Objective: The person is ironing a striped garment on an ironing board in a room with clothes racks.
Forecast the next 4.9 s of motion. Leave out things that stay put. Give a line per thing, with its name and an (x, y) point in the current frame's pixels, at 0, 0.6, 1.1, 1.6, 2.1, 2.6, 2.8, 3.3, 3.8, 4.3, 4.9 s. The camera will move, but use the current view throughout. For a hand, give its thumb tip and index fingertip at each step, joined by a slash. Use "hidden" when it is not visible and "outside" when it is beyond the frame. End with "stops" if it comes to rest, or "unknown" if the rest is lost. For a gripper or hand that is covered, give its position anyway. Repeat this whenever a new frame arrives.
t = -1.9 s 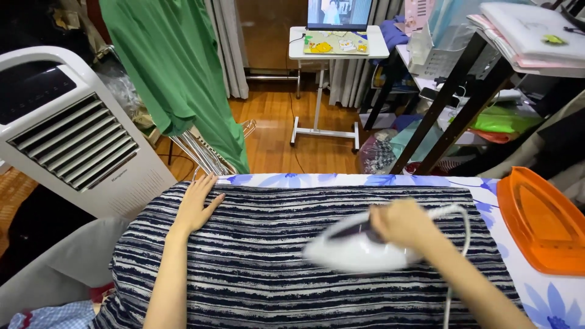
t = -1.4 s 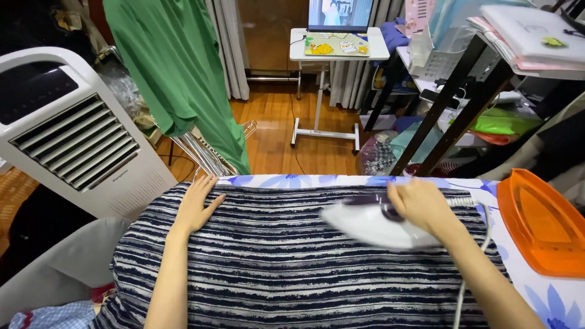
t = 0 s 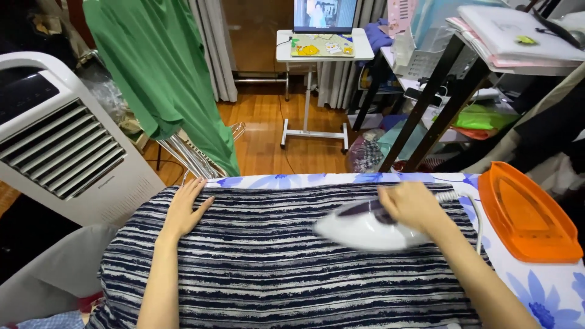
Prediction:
white and purple steam iron: (375, 227) (398, 299) (338, 197) (332, 262) (390, 267) (411, 236) (382, 279) (316, 248) stops
navy and white striped garment: (282, 260) (282, 257) (283, 259) (276, 254) (281, 256) (281, 256) (279, 255) (258, 259) (262, 259) (285, 253) (345, 257)
left hand: (213, 200)/(207, 181) (212, 198)/(206, 179) (212, 200)/(207, 181) (212, 200)/(208, 181) (211, 198)/(206, 179) (211, 198)/(206, 180) (211, 198)/(206, 179) (212, 200)/(207, 181) (213, 199)/(207, 180) (238, 192)/(228, 173) (309, 184)/(298, 167)
right hand: (377, 197)/(395, 213) (405, 288)/(422, 297) (339, 164)/(351, 181) (340, 237)/(360, 246) (410, 235)/(432, 253) (421, 199)/(435, 225) (382, 266)/(394, 272) (324, 205)/(325, 211) (449, 214)/(462, 221) (517, 201)/(513, 192) (581, 196)/(575, 197)

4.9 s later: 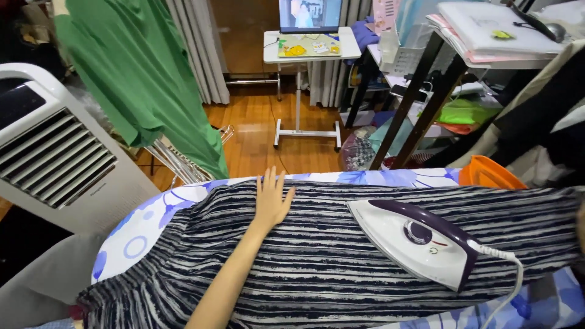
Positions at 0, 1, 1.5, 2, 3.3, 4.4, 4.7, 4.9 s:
white and purple steam iron: (417, 242) (360, 252) (321, 203) (301, 189) (268, 192) (238, 218) (231, 219) (225, 207)
navy and white striped garment: (334, 256) (307, 237) (328, 254) (319, 255) (305, 262) (333, 248) stops
left hand: (295, 186)/(284, 170) (213, 198)/(203, 196) (205, 193)/(203, 198) (206, 197)/(202, 200) (192, 199)/(191, 204) (184, 204)/(183, 202) (173, 198)/(170, 193) (135, 196)/(140, 191)
right hand: (561, 187)/(556, 188) (355, 225)/(367, 235) (312, 174)/(324, 185) (291, 157)/(295, 169) (252, 159)/(261, 170) (221, 189)/(232, 198) (212, 192)/(225, 198) (202, 177)/(213, 187)

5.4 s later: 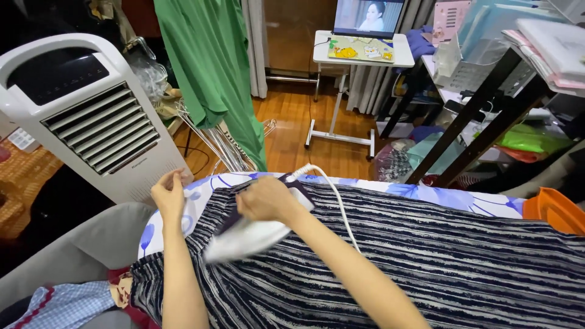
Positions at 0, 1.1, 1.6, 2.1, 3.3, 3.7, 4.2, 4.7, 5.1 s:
white and purple steam iron: (256, 225) (301, 217) (314, 281) (290, 251) (346, 244) (317, 195) (306, 214) (305, 226) (305, 227)
navy and white striped garment: (370, 256) (344, 270) (367, 247) (343, 282) (375, 278) (350, 265) (342, 262) (346, 271) (346, 272)
left hand: (177, 175)/(184, 170) (223, 183)/(221, 187) (221, 183)/(218, 193) (220, 183)/(218, 191) (232, 188)/(227, 191) (232, 188)/(227, 191) (231, 188)/(226, 191) (229, 187)/(221, 193) (231, 187)/(221, 194)
right hand: (238, 203)/(253, 204) (292, 188)/(300, 196) (301, 273)/(317, 275) (271, 227)/(295, 237) (336, 223)/(350, 227) (310, 161)/(316, 173) (297, 185)/(306, 191) (293, 200)/(302, 207) (294, 199)/(302, 207)

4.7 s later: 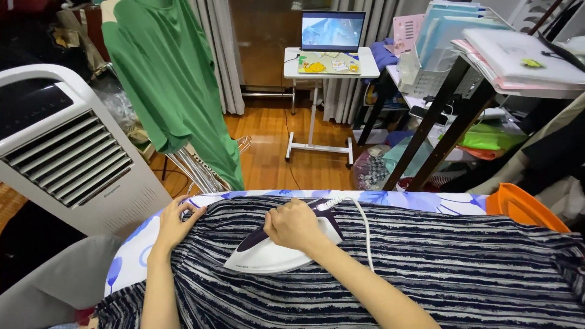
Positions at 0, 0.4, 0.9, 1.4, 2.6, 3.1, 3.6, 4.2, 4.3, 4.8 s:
white and purple steam iron: (282, 243) (282, 244) (282, 243) (282, 243) (280, 241) (311, 211) stops
right hand: (268, 218)/(277, 223) (268, 217)/(278, 224) (268, 218)/(277, 223) (269, 217)/(277, 223) (269, 211)/(279, 218) (305, 177)/(310, 189) stops

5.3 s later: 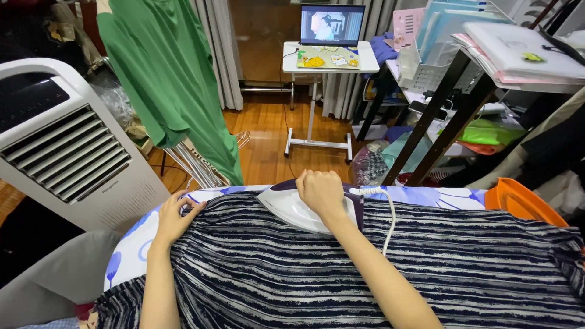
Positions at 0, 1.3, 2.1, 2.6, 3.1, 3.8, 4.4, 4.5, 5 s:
white and purple steam iron: (310, 207) (310, 207) (307, 211) (323, 276) (337, 200) (276, 197) (254, 207) (254, 208) (246, 214)
navy and white striped garment: (334, 270) (334, 269) (333, 269) (381, 253) (339, 268) (321, 271) (311, 278) stops
left hand: (205, 204)/(196, 212) (205, 204)/(196, 212) (205, 204)/(196, 212) (204, 204)/(197, 213) (206, 204)/(195, 212) (206, 205)/(196, 212) (179, 190)/(186, 198) (175, 191)/(180, 194) (156, 192)/(162, 193)
right hand: (304, 175)/(310, 185) (304, 175)/(310, 184) (300, 180)/(307, 189) (318, 265)/(327, 273) (332, 167)/(339, 179) (264, 164)/(271, 176) (239, 173)/(247, 185) (240, 176)/(248, 187) (232, 180)/(247, 191)

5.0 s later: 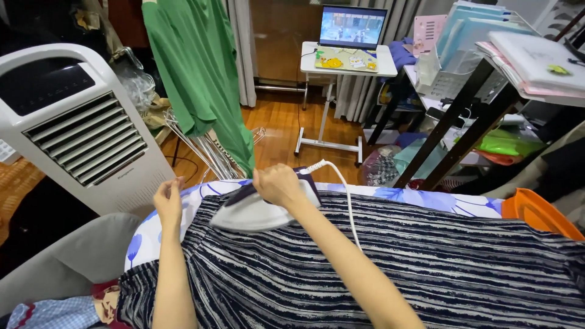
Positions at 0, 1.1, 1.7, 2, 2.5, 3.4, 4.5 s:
white and purple steam iron: (264, 207) (254, 229) (272, 200) (281, 210) (278, 207) (300, 277) (583, 257)
navy and white striped garment: (324, 272) (364, 259) (328, 273) (340, 263) (337, 263) (356, 250) hidden
left hand: (177, 179)/(181, 181) (190, 184)/(194, 185) (211, 197)/(210, 197) (210, 196)/(208, 197) (210, 195)/(205, 198) (207, 193)/(202, 201) unknown
right hand: (253, 172)/(265, 184) (235, 207)/(250, 209) (264, 167)/(270, 179) (277, 180)/(286, 186) (268, 181)/(281, 186) (282, 266)/(301, 268) outside

